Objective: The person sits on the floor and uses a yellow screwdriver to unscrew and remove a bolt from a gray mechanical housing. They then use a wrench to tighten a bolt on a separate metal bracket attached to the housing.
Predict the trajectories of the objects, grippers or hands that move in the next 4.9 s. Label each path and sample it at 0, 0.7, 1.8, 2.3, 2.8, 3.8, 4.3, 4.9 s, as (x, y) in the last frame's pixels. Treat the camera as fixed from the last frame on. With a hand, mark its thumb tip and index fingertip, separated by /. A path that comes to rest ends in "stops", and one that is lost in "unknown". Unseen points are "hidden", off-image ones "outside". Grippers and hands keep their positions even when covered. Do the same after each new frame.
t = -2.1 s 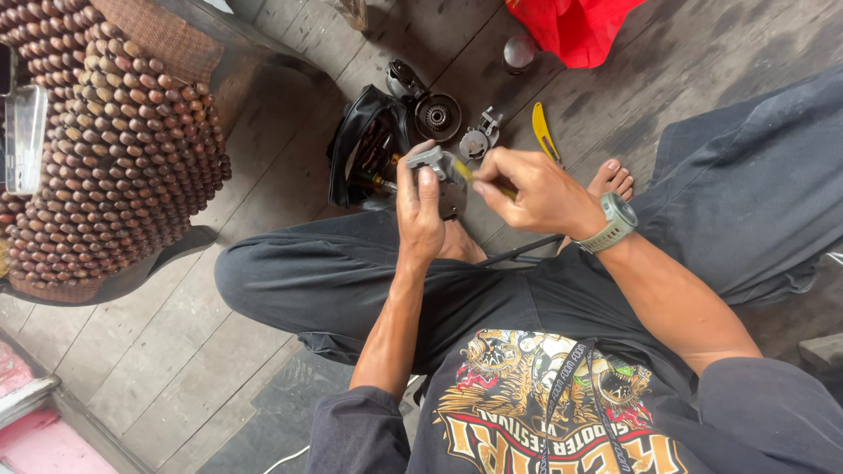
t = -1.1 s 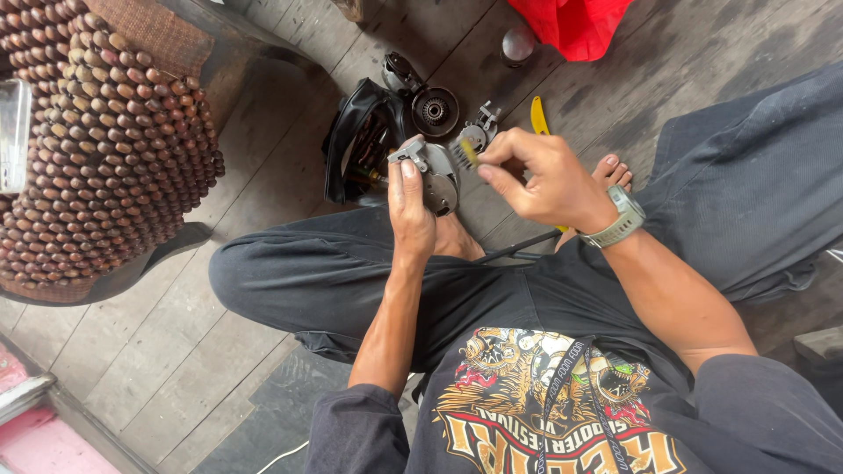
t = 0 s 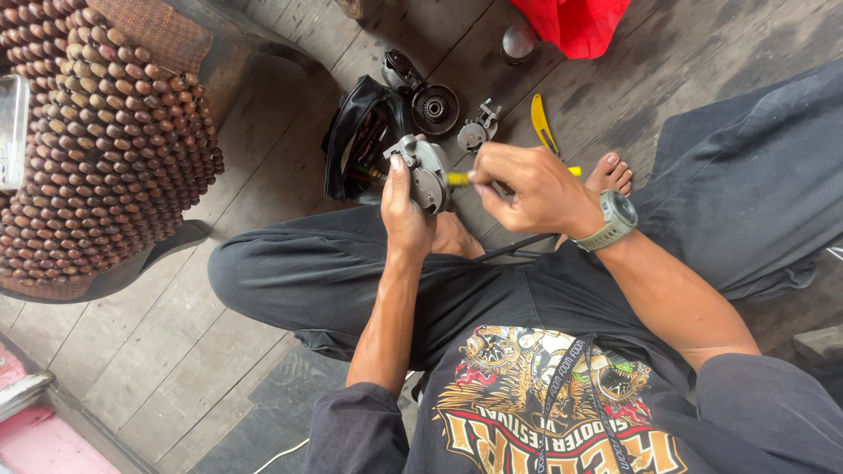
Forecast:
yellow toothbrush: (511, 175) (509, 167) (516, 155) (504, 164) (498, 170) (501, 168) (523, 146) (515, 151)
left hand: (392, 161)/(413, 136) (386, 158)/(416, 147) (414, 161)/(406, 154) (414, 161)/(404, 168) (412, 160)/(404, 169) (417, 157)/(417, 168) (405, 164)/(423, 158) (412, 153)/(430, 156)
right hand: (476, 182)/(481, 186) (480, 173)/(484, 177) (480, 175)/(489, 183) (469, 190)/(478, 198) (461, 198)/(471, 206) (464, 195)/(476, 205) (493, 158)/(497, 161) (480, 168)/(486, 174)

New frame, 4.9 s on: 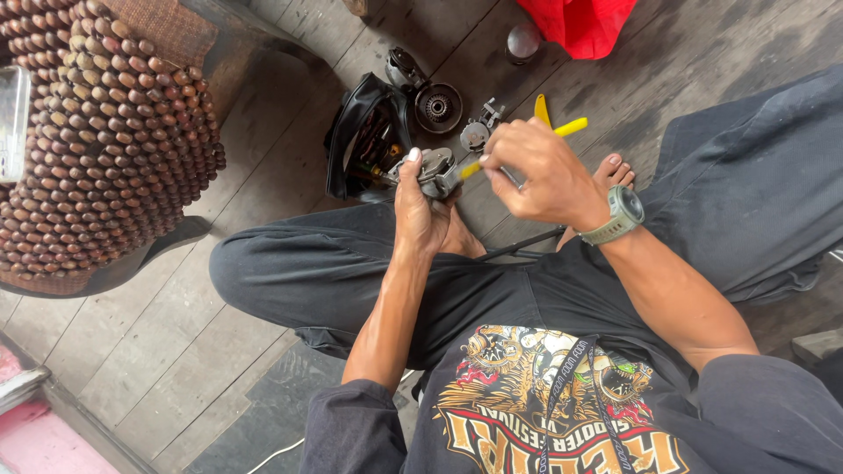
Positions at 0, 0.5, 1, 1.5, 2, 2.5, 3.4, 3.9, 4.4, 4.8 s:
yellow toothbrush: (520, 150) (514, 157) (516, 158) (528, 147) (511, 166) (525, 155) (521, 160) (531, 148) (526, 150) (518, 162)
right hand: (485, 167)/(491, 173) (476, 182)/(487, 190) (484, 182)/(496, 193) (491, 170)/(502, 180) (477, 189)/(488, 199) (487, 174)/(498, 189) (482, 181)/(493, 192) (496, 169)/(503, 181) (490, 170)/(498, 183) (481, 184)/(490, 196)

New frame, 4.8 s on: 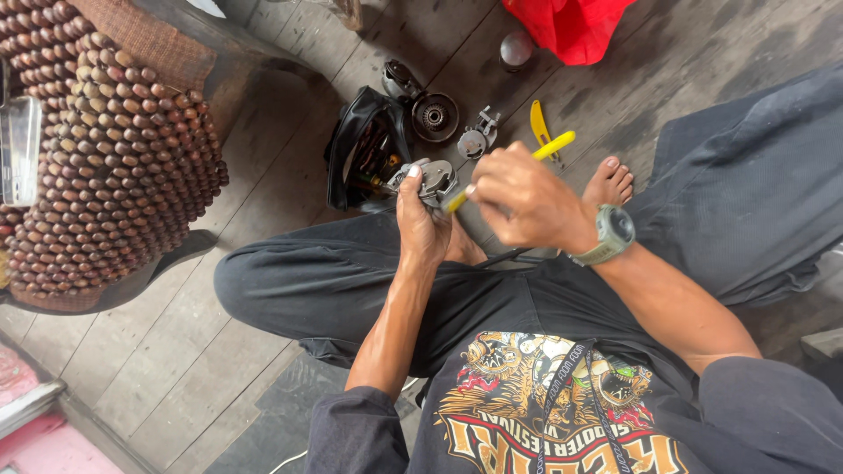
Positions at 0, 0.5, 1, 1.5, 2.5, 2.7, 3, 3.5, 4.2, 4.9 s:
yellow toothbrush: (510, 172) (520, 159) (521, 157) (511, 170) (504, 177) (517, 167) (515, 167) (520, 159) (508, 174) (516, 168)
right hand: (475, 195)/(483, 206) (485, 178)/(493, 190) (486, 176)/(494, 189) (478, 191)/(486, 202) (471, 201)/(477, 212) (482, 187)/(490, 200) (480, 188)/(489, 201) (485, 179)/(494, 189) (473, 197)/(482, 207) (480, 188)/(487, 200)

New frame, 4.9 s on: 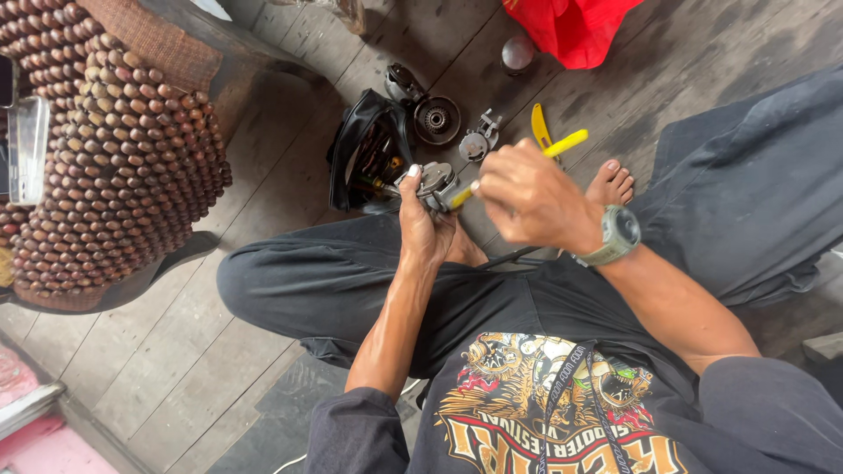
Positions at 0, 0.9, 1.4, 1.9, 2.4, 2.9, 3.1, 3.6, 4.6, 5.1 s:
yellow toothbrush: (518, 170) (509, 177) (545, 144) (527, 154) (512, 171) (505, 175) (499, 187) (514, 168) (497, 180) (505, 175)
left hand: (415, 168)/(437, 167) (416, 166)/(438, 169) (407, 169)/(438, 167) (395, 166)/(442, 162) (383, 171)/(441, 150) (389, 172)/(447, 153) (396, 170)/(449, 151) (393, 170)/(424, 144) (400, 165)/(442, 158) (399, 163)/(447, 158)
right hand: (482, 189)/(489, 202) (475, 197)/(477, 209) (508, 161)/(509, 171) (496, 164)/(498, 171) (476, 189)/(480, 191) (468, 193)/(478, 202) (463, 207)/(476, 216) (478, 183)/(488, 194) (463, 197)/(475, 205) (465, 192)/(477, 203)

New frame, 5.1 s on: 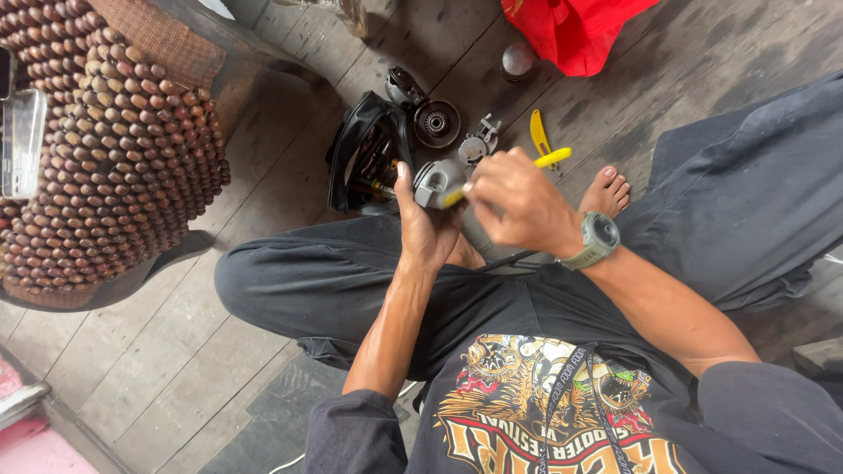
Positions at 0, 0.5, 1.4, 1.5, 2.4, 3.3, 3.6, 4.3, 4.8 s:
yellow toothbrush: (507, 176) (520, 160) (510, 173) (502, 177) (504, 176) (506, 174) (508, 172) (520, 167) (510, 176)
left hand: (401, 163)/(448, 159) (405, 160)/(452, 168) (400, 168)/(441, 164) (401, 170)/(441, 163) (407, 174)/(437, 167) (408, 174)/(440, 170) (407, 174)/(441, 168) (399, 179)/(437, 162) (401, 191)/(436, 152)
right hand: (467, 193)/(479, 204) (480, 175)/(492, 186) (472, 185)/(481, 197) (467, 192)/(476, 203) (467, 187)/(482, 201) (472, 185)/(480, 198) (472, 184)/(481, 197) (485, 176)/(495, 189) (474, 186)/(483, 203)

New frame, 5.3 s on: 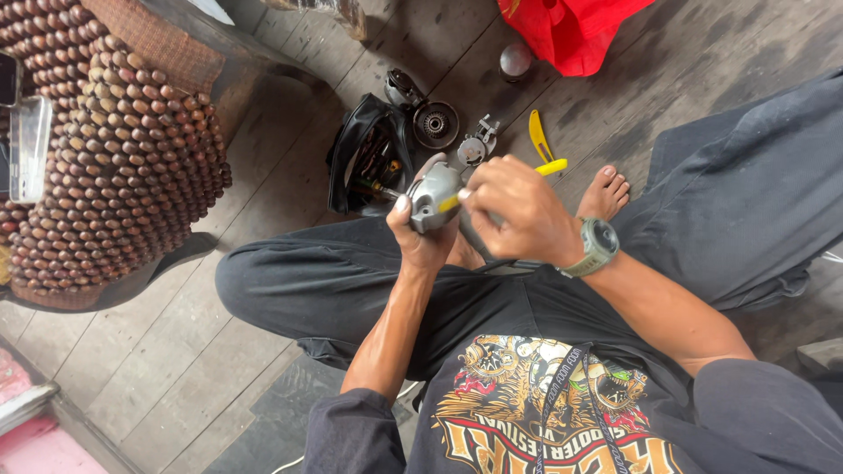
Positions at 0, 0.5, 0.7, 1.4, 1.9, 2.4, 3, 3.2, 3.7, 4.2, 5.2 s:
gray metal housing: (435, 198) (427, 194) (429, 193) (427, 187) (430, 185) (430, 180) (432, 180) (427, 178) (429, 185) (431, 186) (423, 186)
yellow toothbrush: (502, 184) (513, 175) (496, 188) (510, 173) (503, 179) (496, 200) (488, 211) (489, 203) (478, 217) (477, 226) (477, 234)
left hand: (403, 198)/(438, 150) (390, 200)/(434, 151) (392, 197)/(436, 150) (392, 192)/(427, 152) (397, 186)/(435, 162) (400, 186)/(435, 162) (403, 183)/(418, 153) (401, 184)/(410, 150) (402, 186)/(418, 146) (406, 182)/(422, 148) (401, 184)/(412, 150)
right hand: (467, 197)/(474, 212) (477, 185)/(487, 200) (460, 201)/(473, 215) (475, 181)/(484, 195) (466, 188)/(475, 203) (462, 197)/(474, 208) (457, 204)/(462, 215) (468, 190)/(471, 197) (455, 200)/(460, 207) (450, 206)/(458, 217) (455, 220)/(465, 232)

